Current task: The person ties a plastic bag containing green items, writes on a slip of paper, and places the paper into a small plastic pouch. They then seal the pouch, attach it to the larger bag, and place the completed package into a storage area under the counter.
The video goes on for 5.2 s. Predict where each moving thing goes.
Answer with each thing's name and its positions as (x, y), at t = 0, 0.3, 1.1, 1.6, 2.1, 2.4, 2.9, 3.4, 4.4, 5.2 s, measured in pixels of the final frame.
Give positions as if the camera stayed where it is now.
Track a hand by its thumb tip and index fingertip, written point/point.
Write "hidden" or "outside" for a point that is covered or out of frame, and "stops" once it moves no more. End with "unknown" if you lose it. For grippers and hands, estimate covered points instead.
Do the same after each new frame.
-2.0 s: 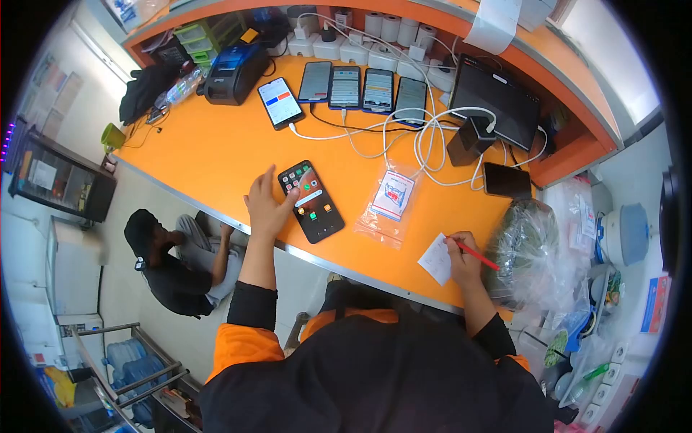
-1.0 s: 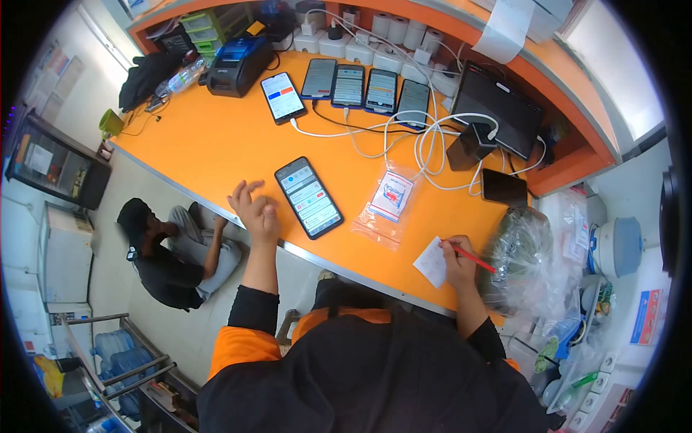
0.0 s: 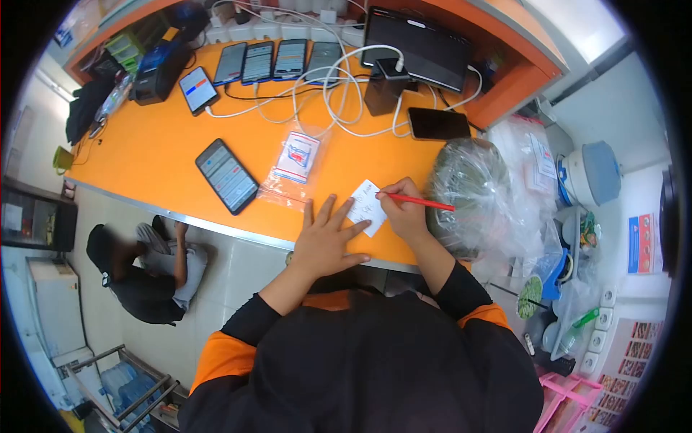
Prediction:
red pen: (417, 201) (411, 216) (417, 209) (418, 209) (411, 206) (404, 206) (411, 204) (416, 204) (414, 204) (420, 223)
left hand: (368, 258)/(368, 224) (368, 262)/(370, 227) (370, 262)/(370, 227) (370, 268)/(370, 230) (370, 270)/(371, 222) (369, 270)/(370, 223) (369, 270)/(369, 223) (369, 271)/(369, 223) (369, 270)/(369, 223) (355, 241)/(343, 220)
right hand: (381, 194)/(387, 194) (377, 208)/(382, 206) (385, 210)/(387, 212) (387, 207)/(389, 210) (383, 205)/(385, 206) (381, 201)/(384, 202) (384, 201)/(389, 203) (387, 202)/(391, 205) (388, 197)/(390, 200) (383, 188)/(386, 183)

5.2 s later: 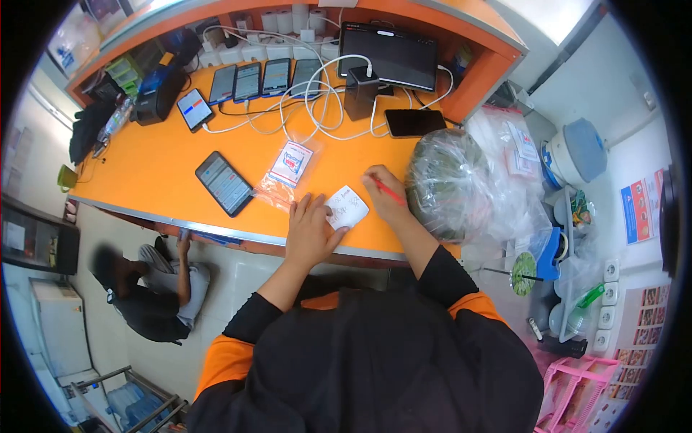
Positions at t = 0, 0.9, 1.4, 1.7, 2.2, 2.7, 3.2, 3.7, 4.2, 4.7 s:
red pen: (387, 191) (394, 169) stops
white paper slip: (346, 208) (356, 197) (384, 101) (379, 108) (349, 99) (386, 87) (351, 118) (347, 158) (363, 176) (357, 203)
small clear zip pouch: (287, 172) (286, 165) (330, 157) (362, 164) (344, 191) (331, 201) (326, 210) (335, 218) (338, 225) (344, 213)
left hand: (343, 231)/(330, 213) (293, 214)/(295, 200) (302, 170)/(301, 165) (337, 184)/(316, 174) (301, 248)/(321, 115) (300, 217)/(351, 110) (291, 236)/(375, 169) (317, 235)/(393, 157) (322, 247)/(409, 182) (334, 219)/(416, 151)
right hand: (365, 182)/(367, 177) (369, 200)/(375, 177) (392, 143)/(400, 110) (351, 172)/(381, 116) (345, 176)/(357, 109) (399, 130)/(406, 99) (395, 141)/(387, 131) (384, 187)/(385, 104) (383, 192)/(391, 179) (397, 202)/(399, 193)

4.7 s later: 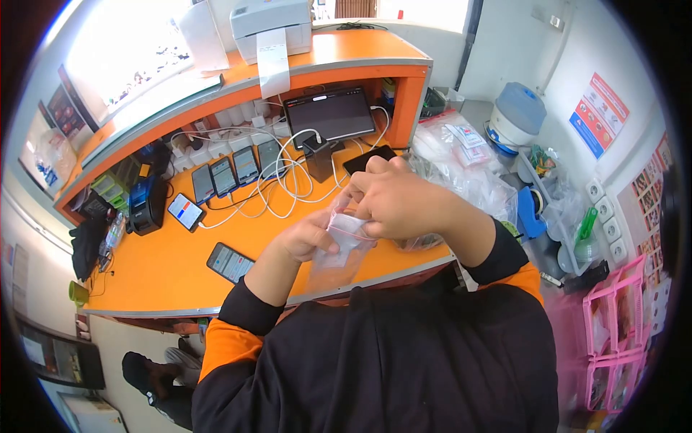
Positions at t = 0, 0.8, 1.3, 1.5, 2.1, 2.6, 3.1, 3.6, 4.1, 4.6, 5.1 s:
white paper slip: (342, 238) (329, 253) (382, 229) (408, 225) (400, 233) (390, 240) (453, 263) (449, 225) (428, 226) (440, 227) (509, 193)
small clear zip pouch: (338, 254) (332, 240) (387, 211) (411, 203) (401, 214) (391, 226) (449, 255) (446, 219) (423, 218) (436, 219) (507, 180)
left hand: (329, 252)/(367, 189) (322, 215)/(369, 177) (366, 177)/(364, 172) (373, 174)/(369, 169) (380, 184)/(369, 189) (380, 197)/(370, 197) (443, 239)/(432, 240) (432, 191)/(429, 193) (404, 203)/(403, 204) (418, 208)/(416, 204) (491, 175)/(494, 171)
right hand: (367, 228)/(366, 221) (383, 234)/(378, 227) (411, 192)/(416, 186) (428, 172)/(435, 140) (422, 178)/(418, 190) (406, 197)/(406, 207) (454, 229)/(453, 235) (574, 171)/(570, 171) (547, 161)/(544, 158) (547, 151)/(547, 152) (550, 193)/(546, 191)

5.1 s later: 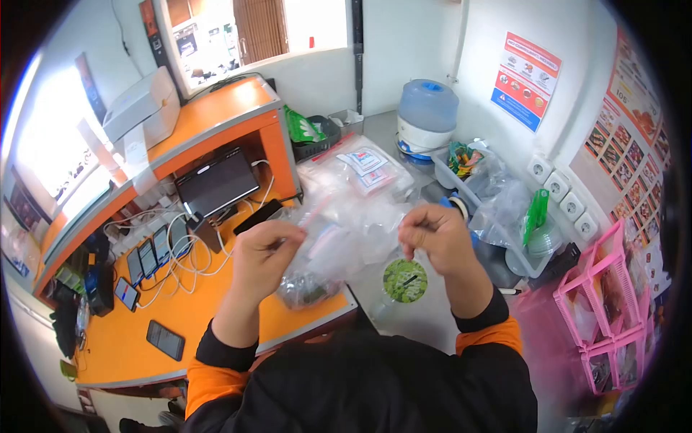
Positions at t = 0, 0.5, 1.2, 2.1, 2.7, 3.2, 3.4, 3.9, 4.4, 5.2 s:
white paper slip: (333, 253) (294, 289) (290, 301) (315, 289) (328, 282) hidden hidden hidden hidden hidden
small clear zip pouch: (328, 238) (288, 269) (289, 278) (292, 274) (337, 268) (328, 268) (331, 268) (339, 266) (325, 262) hidden
clear plastic bag of green items: (304, 271) (304, 271) (304, 271) (304, 271) (303, 255) stops
thin white cable tie: (407, 224) (302, 276) (294, 277) hidden hidden hidden hidden hidden hidden hidden
left hand: (299, 240)/(300, 235) (279, 285)/(265, 248) (279, 278)/(281, 265) (281, 258)/(272, 240) (284, 247)/(278, 238) (288, 243)/(285, 239) (292, 240)/(290, 228) (307, 229)/(302, 223) (301, 223)/(295, 228) (304, 221)/(300, 225)
right hand: (403, 234)/(401, 230) (306, 281)/(310, 281) (294, 283)/(296, 281) (302, 268)/(302, 269) (351, 263)/(356, 265) (333, 266)/(335, 269) (337, 269)/(339, 272) (345, 266)/(346, 269) (333, 260)/(334, 262) unknown

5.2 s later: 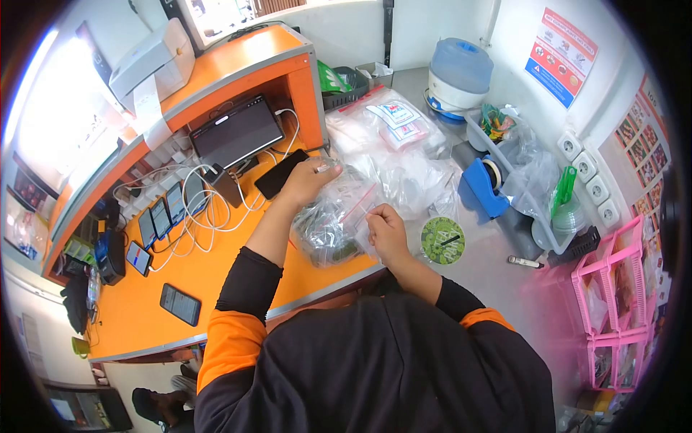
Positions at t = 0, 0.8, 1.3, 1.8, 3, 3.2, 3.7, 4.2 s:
small clear zip pouch: hidden (353, 213) (345, 218) (350, 224) (345, 218) (351, 213) (356, 220) (342, 237)
clear plastic bag of green items: (333, 212) (331, 210) (334, 221) (333, 223) (332, 223) (331, 223) (335, 224) (333, 229)
left hand: (340, 171)/(333, 176) (324, 195)/(317, 193) (325, 202)/(327, 199) (325, 202)/(328, 204) (326, 210)/(333, 202) (327, 212)/(332, 202) (330, 211)/(330, 208) (325, 213)/(327, 205)

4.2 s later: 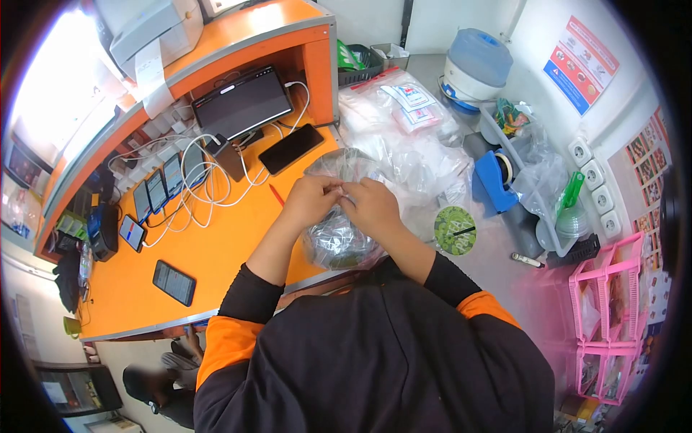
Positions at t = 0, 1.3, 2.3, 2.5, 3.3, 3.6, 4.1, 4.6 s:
white paper slip: hidden hidden hidden hidden (397, 171) (390, 185) (382, 178) (380, 178)
small clear zip pouch: (353, 220) (370, 225) (367, 213) (369, 202) (389, 169) (379, 178) (368, 179) (369, 179)
thin white cable tie: hidden (386, 202) (385, 192) (392, 188) (389, 185) (394, 196) (389, 197) (378, 195)
left hand: (337, 193)/(338, 184) (319, 190)/(316, 198) (333, 184)/(332, 174) (368, 176)/(359, 171) (365, 178)/(369, 172) (351, 192)/(358, 181) (356, 199)/(355, 181) (356, 201)/(353, 182)
right hand: (343, 202)/(347, 191) (374, 203)/(376, 201) (379, 202)/(376, 188) (392, 196)/(389, 182) (407, 196)/(405, 195) (411, 206)/(410, 203) (405, 209)/(405, 207) (404, 208)/(401, 208)

